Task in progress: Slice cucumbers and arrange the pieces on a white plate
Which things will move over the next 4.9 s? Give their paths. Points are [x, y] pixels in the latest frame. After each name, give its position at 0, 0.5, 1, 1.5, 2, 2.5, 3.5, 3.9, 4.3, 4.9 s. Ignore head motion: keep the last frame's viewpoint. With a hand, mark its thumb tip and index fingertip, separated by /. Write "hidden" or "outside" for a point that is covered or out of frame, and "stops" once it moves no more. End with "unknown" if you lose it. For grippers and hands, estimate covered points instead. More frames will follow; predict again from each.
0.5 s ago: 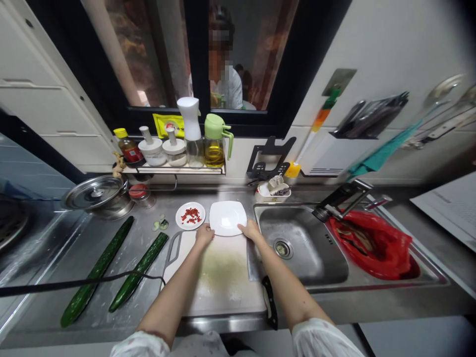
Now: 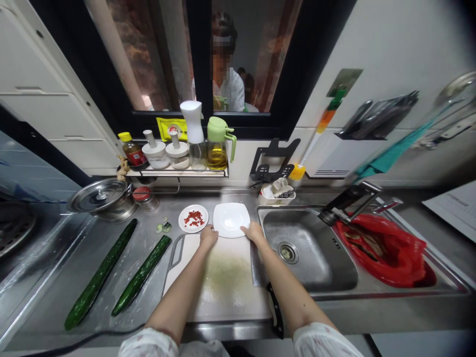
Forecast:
shorter trimmed cucumber: [143, 273] [143, 273] [141, 271] [142, 275] [182, 285] [182, 283] [184, 288] stops
black-handled cleaver: [264, 280] [264, 280] [264, 280] [262, 276] [264, 278] [265, 283] [229, 275] [225, 275] stops
left hand: [216, 233]/[216, 230] [214, 232]/[211, 226] [161, 254]/[154, 243] [162, 262]/[161, 245] [197, 282]/[201, 261] [197, 282]/[203, 261] [209, 275]/[215, 262] stops
right hand: [242, 227]/[250, 223] [240, 227]/[251, 221] [259, 259]/[263, 256] [261, 276]/[268, 270] [261, 277]/[268, 270] [260, 275]/[264, 273] [232, 283]/[229, 277] [230, 284]/[227, 277] [231, 286]/[228, 280] [232, 288]/[228, 283]

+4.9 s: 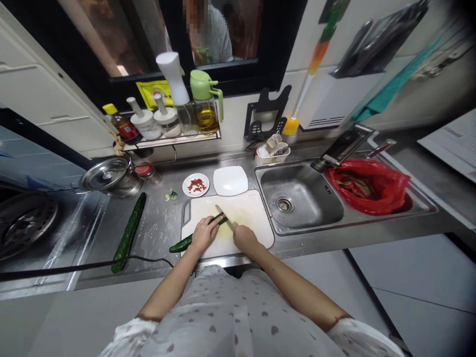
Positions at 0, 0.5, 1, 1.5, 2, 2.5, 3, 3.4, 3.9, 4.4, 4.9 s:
right hand: [237, 231]/[234, 229] [235, 229]/[231, 227] [235, 230]/[231, 227] [235, 231]/[231, 227] [236, 232]/[232, 229] [233, 230]/[229, 227] [234, 231]/[230, 228] [239, 236]/[235, 234] [230, 223]/[227, 221] [234, 228]/[230, 225] [238, 235]/[235, 233]

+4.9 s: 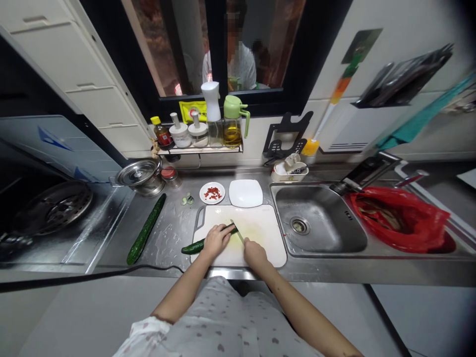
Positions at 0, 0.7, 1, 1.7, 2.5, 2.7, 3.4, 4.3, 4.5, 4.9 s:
black-handled cleaver: [241, 237] [235, 226] [240, 234] [248, 235] [252, 237] [254, 236] [259, 236] [255, 229] [250, 229] [244, 230]
thin cucumber slice: hidden hidden hidden [239, 230] [227, 218] [211, 214] stops
right hand: [249, 248]/[245, 246] [242, 237]/[238, 233] [248, 243]/[244, 240] [258, 239]/[252, 231] [261, 242]/[254, 233] [264, 243]/[259, 235] [269, 245]/[264, 238] [258, 237]/[257, 241] [253, 238]/[253, 241] [249, 240]/[249, 239]

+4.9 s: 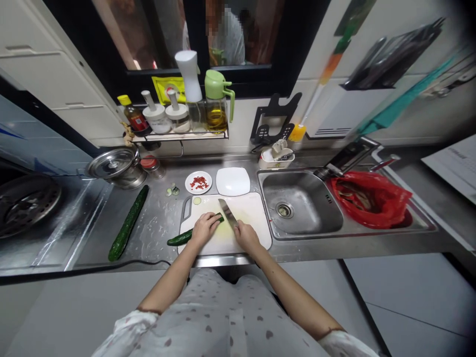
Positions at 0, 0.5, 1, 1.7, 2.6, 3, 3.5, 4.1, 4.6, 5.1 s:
right hand: [237, 228]/[236, 227] [234, 228]/[233, 227] [236, 232]/[234, 230] [235, 230]/[232, 226] [234, 228]/[230, 225] [235, 232]/[231, 229] [232, 227]/[228, 223] stops

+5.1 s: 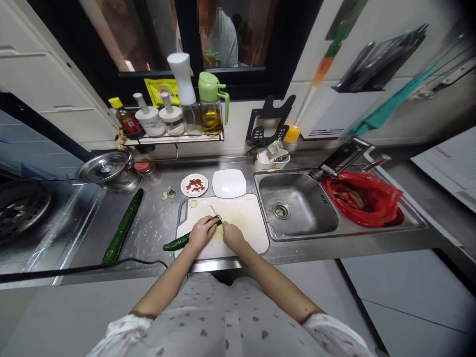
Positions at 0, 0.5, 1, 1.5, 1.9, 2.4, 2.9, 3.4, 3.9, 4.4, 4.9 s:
black-handled cleaver: [221, 221] [222, 224] [219, 219] [222, 223] [222, 224] [219, 218] [220, 219] [227, 232] [240, 229] [245, 224] [245, 224]
left hand: [215, 225]/[219, 219] [215, 224]/[219, 219] [215, 224]/[219, 219] [215, 224]/[219, 219] [215, 224]/[220, 219] [215, 224]/[220, 219] [215, 225]/[220, 220] [216, 224]/[220, 220] [217, 223]/[218, 216] [222, 220]/[221, 214] [221, 216]/[222, 213]
right hand: [228, 230]/[223, 227] [230, 234]/[226, 231] [228, 230]/[224, 226] [231, 234]/[226, 229] [232, 237]/[227, 232] [228, 229]/[223, 223] [229, 230]/[224, 225] [238, 246]/[232, 240] [248, 242]/[246, 240] [252, 236]/[251, 233] [252, 235]/[250, 232]

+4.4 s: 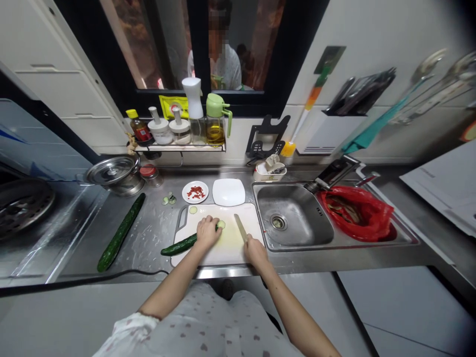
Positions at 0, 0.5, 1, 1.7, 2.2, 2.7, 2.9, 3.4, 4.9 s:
black-handled cleaver: [242, 232] [243, 232] [243, 230] [242, 231] [243, 231] [242, 231] [241, 231] [227, 229] [221, 230]
thin cucumber slice: [221, 224] [223, 224] [211, 212] [197, 210] stops
left hand: [220, 227]/[219, 222] [219, 223]/[220, 221] [210, 211]/[209, 212] [194, 209]/[193, 210] [195, 208]/[194, 209] [207, 221]/[207, 221] [211, 228]/[212, 224] [213, 232]/[213, 225] [211, 234]/[215, 226]
right hand: [249, 244]/[248, 241] [249, 244]/[247, 241] [249, 243]/[247, 241] [249, 242]/[247, 241] [248, 242]/[246, 241] [249, 242]/[247, 241] [248, 242]/[246, 239] [234, 240]/[232, 237] [229, 241]/[227, 237]

